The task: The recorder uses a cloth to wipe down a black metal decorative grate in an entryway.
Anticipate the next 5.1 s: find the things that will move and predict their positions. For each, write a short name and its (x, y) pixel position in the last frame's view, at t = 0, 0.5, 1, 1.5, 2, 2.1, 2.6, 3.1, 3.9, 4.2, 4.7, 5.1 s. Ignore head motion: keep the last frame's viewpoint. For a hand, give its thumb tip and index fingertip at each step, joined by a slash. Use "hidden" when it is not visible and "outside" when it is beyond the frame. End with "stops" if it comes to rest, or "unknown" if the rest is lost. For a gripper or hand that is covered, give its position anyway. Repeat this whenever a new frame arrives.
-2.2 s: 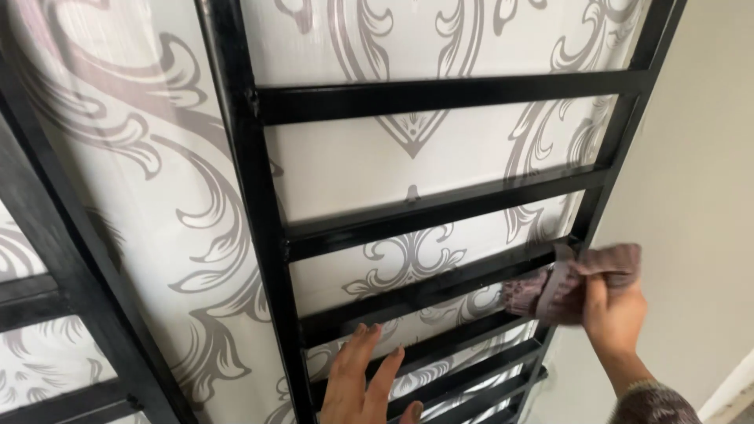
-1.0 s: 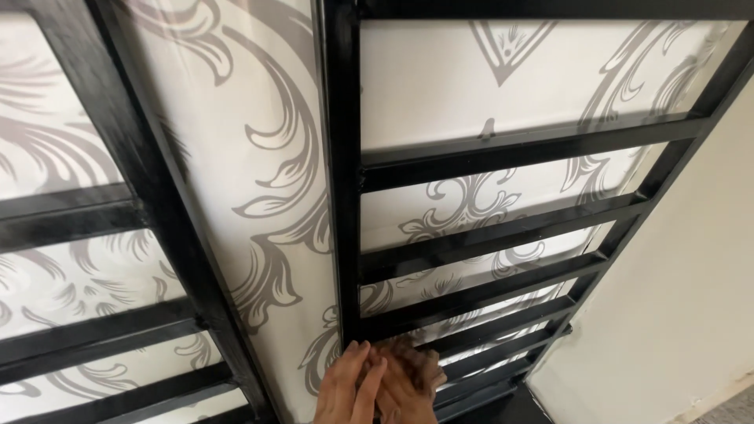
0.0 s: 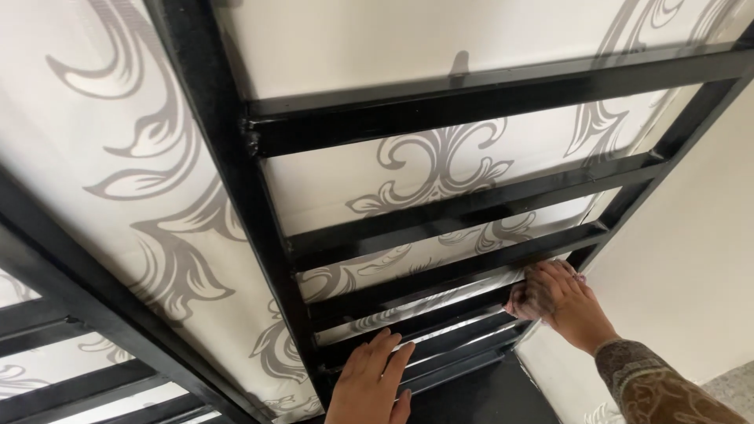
pink-brown striped cloth: (536, 292) (536, 292) (386, 351) (377, 370) (512, 316) (508, 311) (501, 351) (345, 392) (495, 348) (462, 385) outside (472, 394)
left hand: (405, 393)/(407, 346) (404, 413)/(408, 367) outside/(376, 388) outside/(377, 401) outside/(387, 396) outside/(387, 397) outside/(390, 406) outside/(344, 415) outside outside outside outside
right hand: (533, 311)/(532, 271) (520, 309)/(545, 275) (372, 380)/(381, 353) (377, 399)/(371, 365) (520, 343)/(515, 307) (517, 330)/(516, 295) (493, 335)/(500, 320) (332, 417)/(332, 388) (504, 356)/(512, 332) (451, 361)/(458, 349) (338, 418)/(333, 385) (490, 369)/(493, 350)

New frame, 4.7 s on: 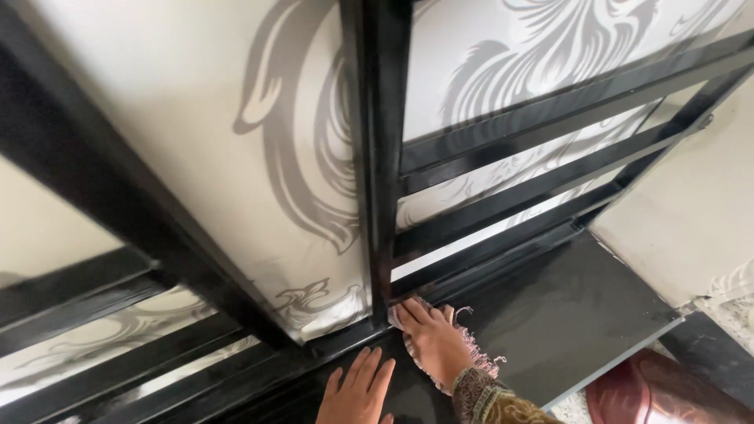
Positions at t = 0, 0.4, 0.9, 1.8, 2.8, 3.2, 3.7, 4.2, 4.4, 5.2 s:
pink-brown striped cloth: (454, 339) (541, 303) (387, 356) outside outside outside outside outside outside outside
left hand: (392, 412)/(389, 363) (398, 384)/(396, 370) (340, 408)/(336, 391) outside outside outside outside outside outside unknown
right hand: (413, 338)/(402, 306) (560, 275)/(560, 257) (418, 330)/(428, 316) outside outside outside outside outside outside outside

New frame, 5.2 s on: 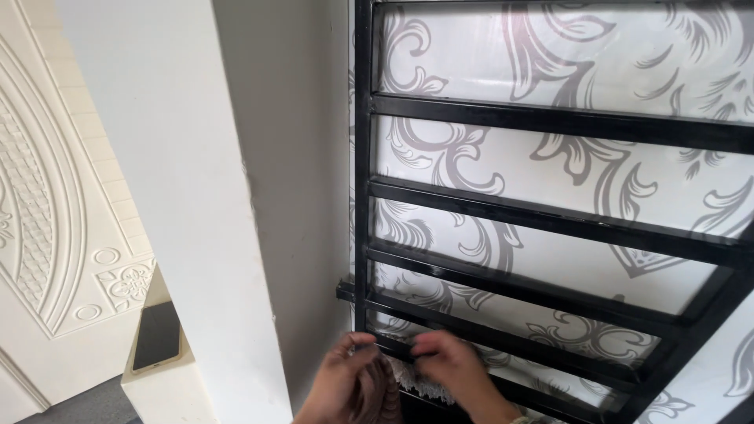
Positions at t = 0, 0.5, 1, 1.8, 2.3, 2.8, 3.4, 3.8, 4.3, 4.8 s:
pink-brown striped cloth: (375, 391) (365, 373) (375, 316) (367, 225) (358, 306) (348, 348) (353, 375) (426, 371) outside outside
left hand: (366, 345)/(369, 338) (354, 344)/(359, 337) (366, 280)/(361, 264) (405, 207)/(375, 179) (396, 304)/(367, 285) (383, 353)/(355, 339) (389, 374)/(371, 362) (467, 375)/(460, 341) outside outside
right hand: (424, 365)/(418, 345) (369, 377)/(373, 367) (370, 331)/(378, 300) (407, 218)/(409, 201) (400, 312)/(400, 299) (389, 365)/(390, 357) (396, 393)/(398, 387) (486, 403)/(488, 405) outside outside

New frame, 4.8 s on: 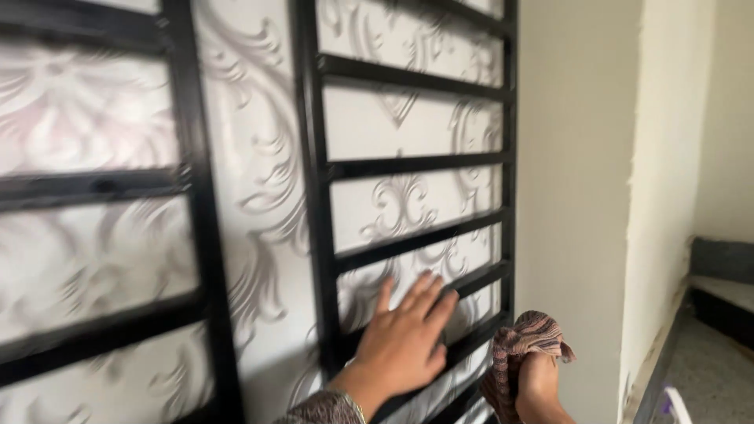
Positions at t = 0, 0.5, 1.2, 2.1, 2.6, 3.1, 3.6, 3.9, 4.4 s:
pink-brown striped cloth: (524, 351) (508, 231) (497, 364) (452, 273) (407, 299) (373, 319) (371, 302) (394, 368) outside
left hand: (444, 354)/(453, 299) (419, 251)/(399, 226) (423, 268)/(400, 248) (425, 273)/(409, 225) (377, 412)/(359, 324) outside outside outside outside
right hand: (532, 334)/(514, 331) (503, 205)/(505, 189) (498, 321)/(492, 320) (435, 268)/(429, 264) (382, 293)/(378, 284) (357, 298)/(345, 290) (395, 275)/(367, 280) (419, 342)/(389, 349) outside

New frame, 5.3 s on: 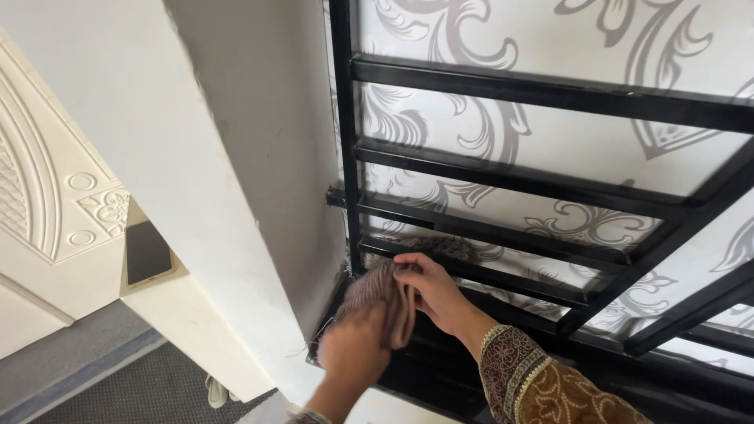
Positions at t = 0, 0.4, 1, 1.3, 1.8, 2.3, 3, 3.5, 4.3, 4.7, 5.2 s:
pink-brown striped cloth: (379, 300) (387, 334) (396, 331) (391, 338) (396, 347) (418, 341) (411, 359) stops
left hand: (385, 338)/(385, 315) (384, 378)/(378, 352) (369, 382)/(360, 370) (376, 372)/(369, 348) (392, 405)/(379, 364) (435, 354)/(423, 314) (517, 295)/(521, 241) (574, 361)/(584, 292) unknown
right hand: (401, 269)/(393, 264) (435, 340)/(440, 321) (442, 401)/(424, 354) (434, 387)/(426, 347) (453, 420)/(443, 367) (474, 374)/(483, 334) (575, 318)/(607, 274) (639, 376)/(698, 325) unknown

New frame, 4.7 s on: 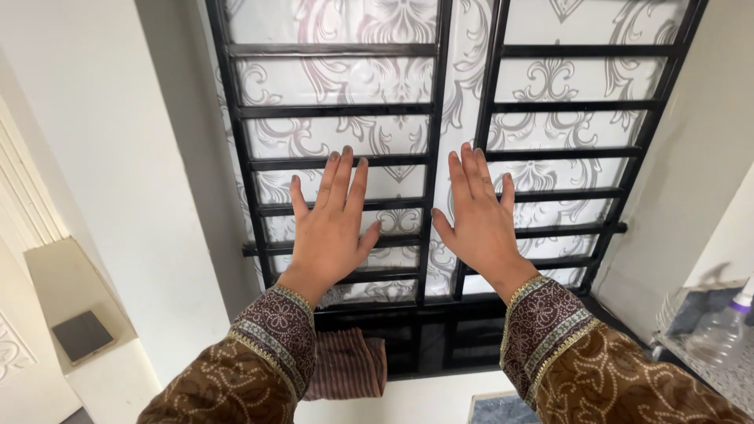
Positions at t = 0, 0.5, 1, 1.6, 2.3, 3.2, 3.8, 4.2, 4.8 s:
left hand: (377, 223)/(361, 162) (326, 168)/(309, 99) (308, 95)/(284, 9) outside outside (303, 24)/outside (322, 153)/(314, 102) (326, 192)/(323, 147) (331, 206)/(329, 163)
right hand: (436, 215)/(456, 156) (420, 146)/(445, 79) (415, 87)/(445, 8) outside outside (415, 24)/outside (407, 139)/(421, 86) (405, 195)/(412, 151) (409, 201)/(414, 163)

